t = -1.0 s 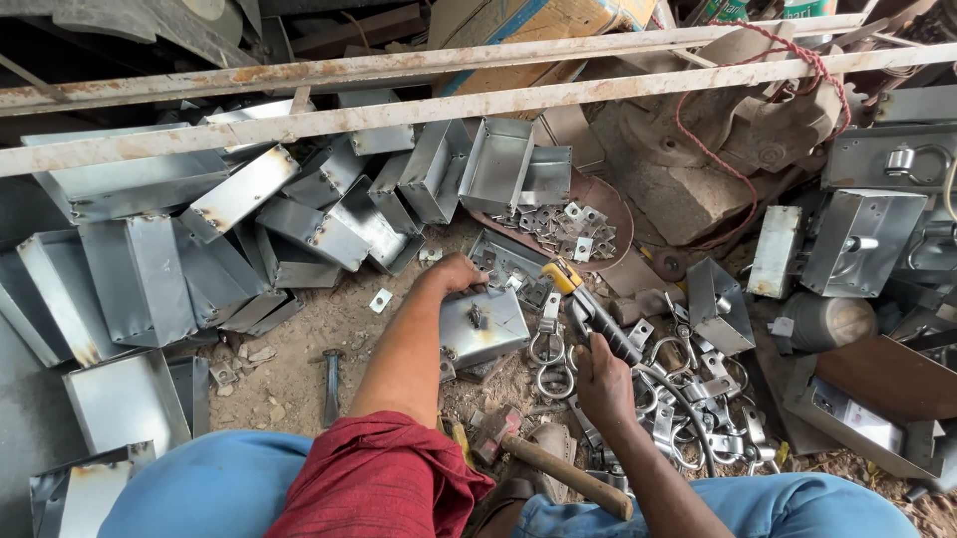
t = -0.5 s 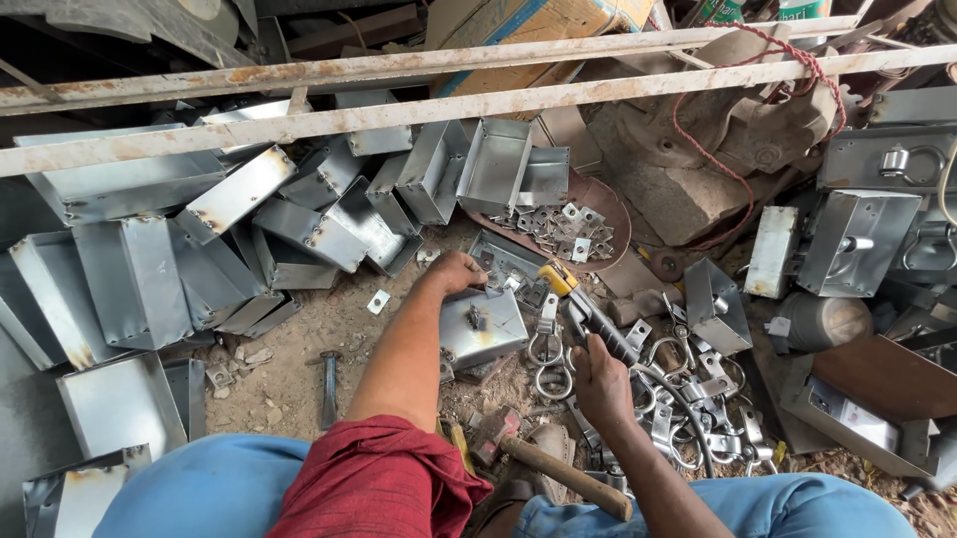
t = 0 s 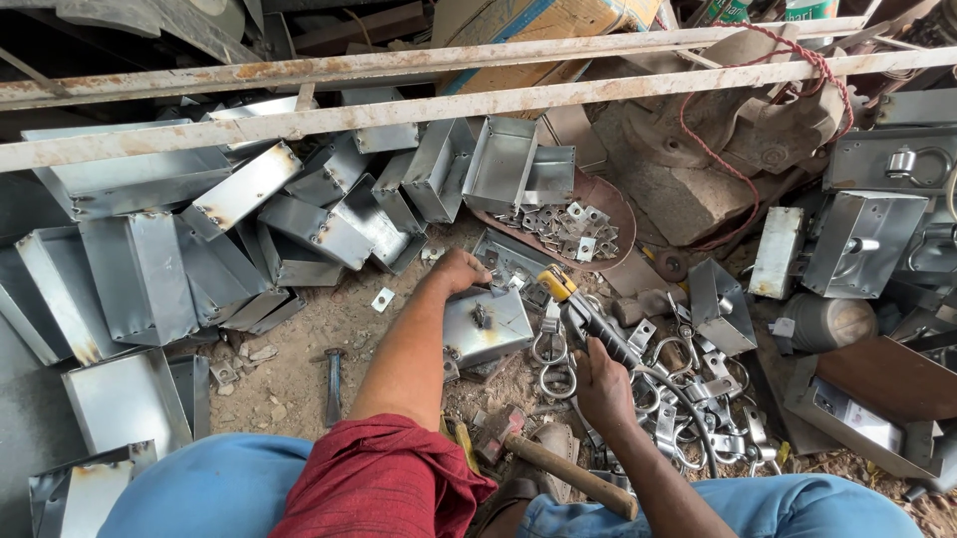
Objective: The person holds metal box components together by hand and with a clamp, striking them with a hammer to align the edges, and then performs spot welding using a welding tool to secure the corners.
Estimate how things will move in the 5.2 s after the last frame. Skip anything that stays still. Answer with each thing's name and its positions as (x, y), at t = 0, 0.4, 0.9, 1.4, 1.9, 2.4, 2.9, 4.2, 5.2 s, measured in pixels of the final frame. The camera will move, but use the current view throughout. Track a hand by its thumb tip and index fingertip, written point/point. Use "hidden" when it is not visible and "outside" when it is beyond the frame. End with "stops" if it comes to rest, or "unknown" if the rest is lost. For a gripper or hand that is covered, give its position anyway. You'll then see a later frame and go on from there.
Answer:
black and yellow welding electrode holder: (583, 311) (579, 312) (562, 310) (555, 311) (556, 310) (564, 311) (565, 307) (564, 320) (581, 309)
right hand: (580, 352)/(586, 356) (578, 353)/(583, 357) (555, 342)/(561, 353) (549, 341)/(556, 349) (549, 343)/(558, 351) (554, 344)/(558, 352) (553, 343)/(559, 346) (546, 355)/(551, 345) (561, 343)/(567, 347)

